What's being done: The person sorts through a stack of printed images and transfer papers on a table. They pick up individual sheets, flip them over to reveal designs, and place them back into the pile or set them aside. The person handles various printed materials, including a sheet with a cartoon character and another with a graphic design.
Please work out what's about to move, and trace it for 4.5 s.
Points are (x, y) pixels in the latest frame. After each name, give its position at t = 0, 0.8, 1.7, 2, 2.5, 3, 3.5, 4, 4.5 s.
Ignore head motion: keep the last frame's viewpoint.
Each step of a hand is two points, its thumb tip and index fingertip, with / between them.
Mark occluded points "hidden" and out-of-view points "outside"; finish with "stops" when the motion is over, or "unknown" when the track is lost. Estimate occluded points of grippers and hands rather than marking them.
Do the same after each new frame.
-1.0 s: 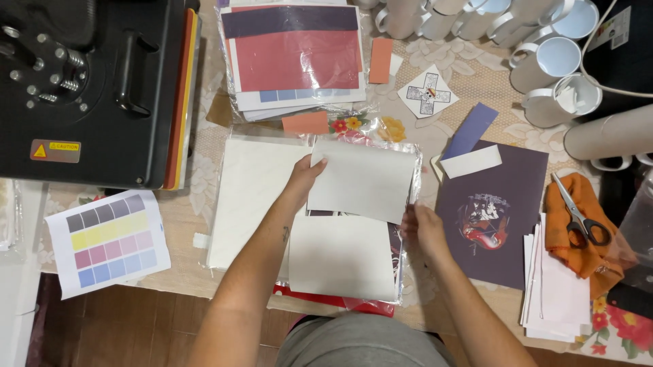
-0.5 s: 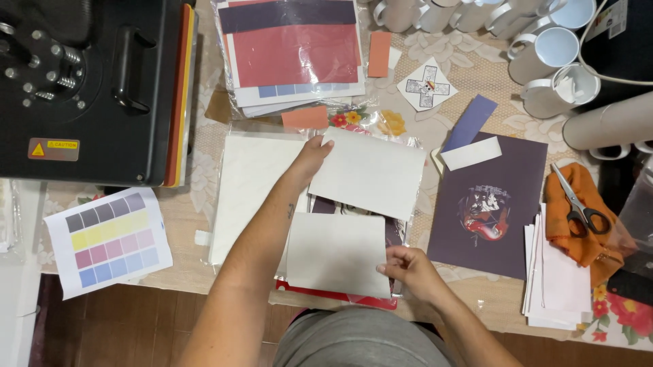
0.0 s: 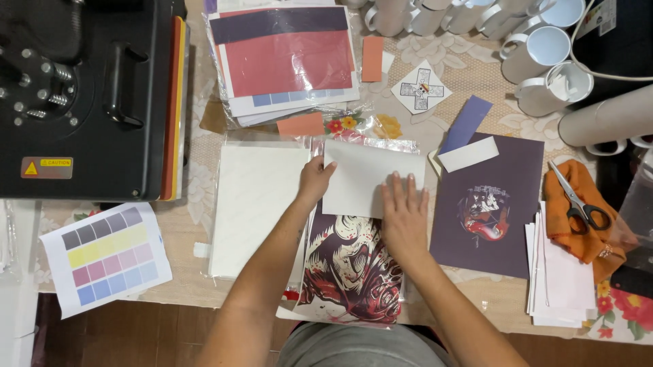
large folded sheet with white back and red-black graphic print: (357, 226) (352, 236) (355, 229) (358, 226) (357, 222) (359, 219) (356, 236) (362, 200) (359, 203)
left hand: (331, 162)/(329, 167) (334, 165)/(326, 144) (355, 176)/(361, 157) (360, 169)/(368, 149) (361, 171)/(365, 149) (363, 167)/(349, 141) (358, 177)/(347, 140) (327, 122)/(344, 130) (369, 205)/(371, 171)
right hand: (389, 211)/(383, 184) (352, 186)/(373, 157) (362, 165)/(373, 143) (363, 167)/(373, 145) (362, 171)/(371, 147) (394, 231)/(394, 195) (395, 332)/(376, 314) (405, 193)/(408, 193) (398, 193)/(403, 203)

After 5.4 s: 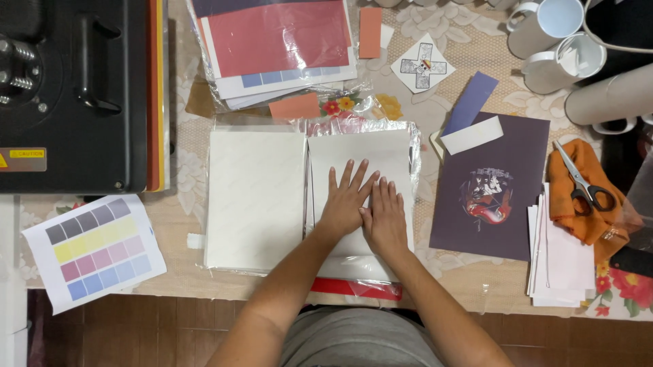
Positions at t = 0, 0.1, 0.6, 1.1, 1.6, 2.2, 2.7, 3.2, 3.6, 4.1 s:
large folded sheet with white back and red-black graphic print: (359, 200) (360, 200) (358, 198) (363, 203) (358, 198) (364, 196) (445, 199) (485, 42) (453, 44) (403, 48)
left hand: (370, 205)/(377, 174) (371, 206)/(378, 175) (372, 198)/(378, 174) (377, 207)/(380, 183) (357, 238)/(353, 207) (360, 240)/(355, 210) (343, 241)/(328, 219) (360, 136)/(356, 118) (334, 138)/(339, 139) (337, 143)/(349, 143)
right hand: (363, 208)/(374, 184) (360, 212)/(375, 186) (344, 243)/(368, 209) (374, 233)/(387, 204) (372, 197)/(371, 162) (367, 153)/(362, 134) (484, 168)/(478, 166) (531, 59)/(539, 41) (496, 51)/(502, 35) (452, 35)/(452, 26)

